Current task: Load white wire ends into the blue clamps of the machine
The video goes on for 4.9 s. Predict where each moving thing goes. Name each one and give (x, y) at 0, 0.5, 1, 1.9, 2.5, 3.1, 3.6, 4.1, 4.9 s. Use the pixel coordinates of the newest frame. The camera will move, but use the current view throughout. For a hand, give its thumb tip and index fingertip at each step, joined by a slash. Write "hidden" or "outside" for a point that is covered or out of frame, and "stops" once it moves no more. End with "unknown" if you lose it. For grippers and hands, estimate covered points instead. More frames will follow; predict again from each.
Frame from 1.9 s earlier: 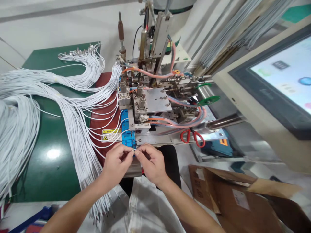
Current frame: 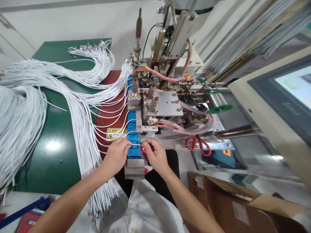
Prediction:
white cable: (133, 144) (133, 145) (133, 145) (127, 133) stops
white cable: hidden hidden hidden (122, 183) (144, 153) (141, 153) (140, 153) (139, 155) (137, 152)
left hand: (128, 145)/(133, 147) (128, 145)/(133, 147) (128, 146)/(132, 147) (118, 174)/(115, 179) (144, 157)/(149, 151) (139, 154)/(143, 160) (140, 154)/(143, 156) (138, 157)/(140, 161) (138, 153)/(138, 147)
right hand: (145, 143)/(145, 148) (144, 142)/(142, 146) (144, 141)/(146, 151) (159, 142)/(154, 151) (154, 152)/(150, 153) (147, 152)/(146, 157) (147, 153)/(146, 157) (145, 153)/(144, 160) (145, 152)/(143, 155)

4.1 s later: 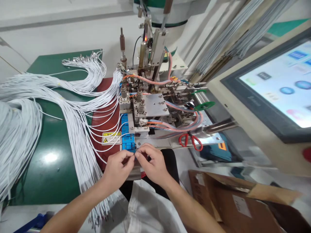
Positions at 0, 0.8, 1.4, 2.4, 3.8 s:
white cable: (132, 155) (131, 153) (128, 147) (128, 148) (121, 136)
left hand: (133, 157)/(135, 161) (132, 154)/(132, 148) (124, 147)/(128, 149) (123, 149)/(126, 150) (129, 158)/(134, 154)
right hand: (138, 153)/(138, 160) (138, 152)/(137, 155) (139, 146)/(139, 149) (138, 143)/(140, 151) (148, 152)/(145, 154)

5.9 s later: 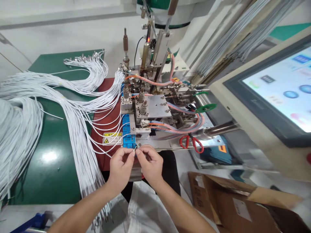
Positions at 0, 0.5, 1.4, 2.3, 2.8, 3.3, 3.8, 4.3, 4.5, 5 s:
white cable: (132, 150) (133, 154) (132, 151) (129, 147) (129, 148) (129, 147) (122, 137) stops
white cable: hidden hidden hidden hidden hidden hidden (108, 179) (135, 156) (140, 153) (136, 153)
left hand: (133, 152)/(133, 153) (132, 156)/(135, 156) (134, 155)/(134, 150) (124, 149)/(129, 150) (123, 149)/(128, 150) (123, 151)/(127, 148) (109, 181)/(105, 188) (134, 158)/(139, 150) (137, 159)/(144, 148) (137, 155)/(139, 158)
right hand: (139, 150)/(137, 154) (139, 152)/(139, 156) (137, 151)/(137, 154) (140, 146)/(140, 150) (139, 143)/(141, 153) (144, 141)/(143, 149) (154, 144)/(152, 153) (148, 154)/(147, 154) (149, 151)/(145, 150) (143, 154)/(141, 157)

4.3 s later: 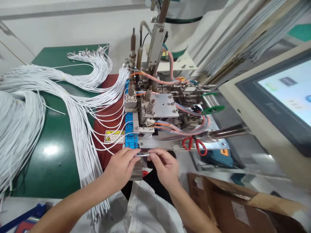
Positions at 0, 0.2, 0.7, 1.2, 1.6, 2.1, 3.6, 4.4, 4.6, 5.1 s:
white cable: (138, 155) (143, 153) (139, 153) (137, 151) (135, 156) (136, 152) (131, 146) (125, 135) stops
white cable: hidden hidden hidden hidden hidden hidden hidden (108, 180) (121, 182) (142, 153)
left hand: (137, 157)/(142, 150) (139, 158)/(147, 148) (139, 154)/(141, 158) (137, 152)/(138, 153) (135, 158)/(137, 162) (136, 155)/(137, 154) (125, 147)/(129, 148) (106, 175)/(103, 180) (117, 175)/(114, 180) (143, 158)/(146, 152)
right hand: (151, 154)/(149, 154) (152, 152)/(147, 150) (145, 153)/(143, 157) (143, 151)/(141, 154) (141, 156)/(138, 160) (144, 151)/(141, 151) (142, 141)/(142, 150) (158, 141)/(154, 150) (156, 143)/(152, 153) (148, 155)/(146, 155)

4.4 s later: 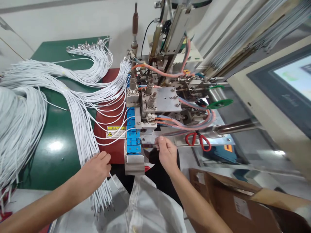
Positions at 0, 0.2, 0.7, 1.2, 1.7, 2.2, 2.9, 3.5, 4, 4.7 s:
white cable: (110, 174) (123, 177) (145, 149) (142, 148) (139, 147) (137, 150) (138, 147) (133, 141) (134, 142) (130, 140)
left hand: (108, 169)/(106, 175) (119, 170)/(117, 175) (145, 154)/(148, 147) (142, 151)/(145, 153) (140, 149)/(142, 151) (137, 153)/(140, 156) (139, 149)/(140, 144) (129, 142)/(132, 142) (127, 142)/(131, 143) (125, 148)/(129, 141)
right hand: (161, 136)/(157, 145) (158, 139)/(155, 148) (151, 150)/(148, 150) (149, 149)/(148, 152) (146, 148)/(144, 151) (143, 149)/(144, 155) (145, 148)/(144, 151) (144, 142)/(142, 145) (142, 137)/(142, 144) (155, 135)/(151, 142)

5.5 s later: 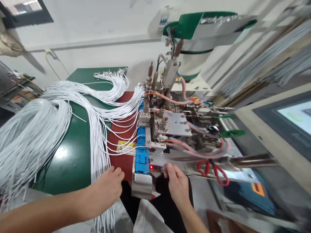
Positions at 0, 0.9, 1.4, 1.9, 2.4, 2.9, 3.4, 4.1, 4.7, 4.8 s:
white cable: (118, 181) (142, 171) (147, 176) (147, 169) (148, 163) (149, 163) (146, 163) (146, 163) (145, 163) (144, 161)
left hand: (115, 192)/(115, 191) (132, 167)/(139, 169) (144, 176)/(148, 177) (151, 172)/(152, 173) (148, 164)/(151, 166) (148, 165)/(152, 167) (145, 165)/(148, 167) (146, 165)/(146, 165) (142, 164)/(146, 161) (138, 161)/(144, 161)
right hand: (168, 163)/(165, 173) (165, 178)/(157, 172) (163, 166)/(158, 166) (155, 168)/(152, 172) (159, 163)/(155, 164) (156, 165)/(153, 167) (152, 165)/(151, 167) (153, 164)/(150, 168) (155, 163)/(153, 166) (155, 161)/(153, 165)

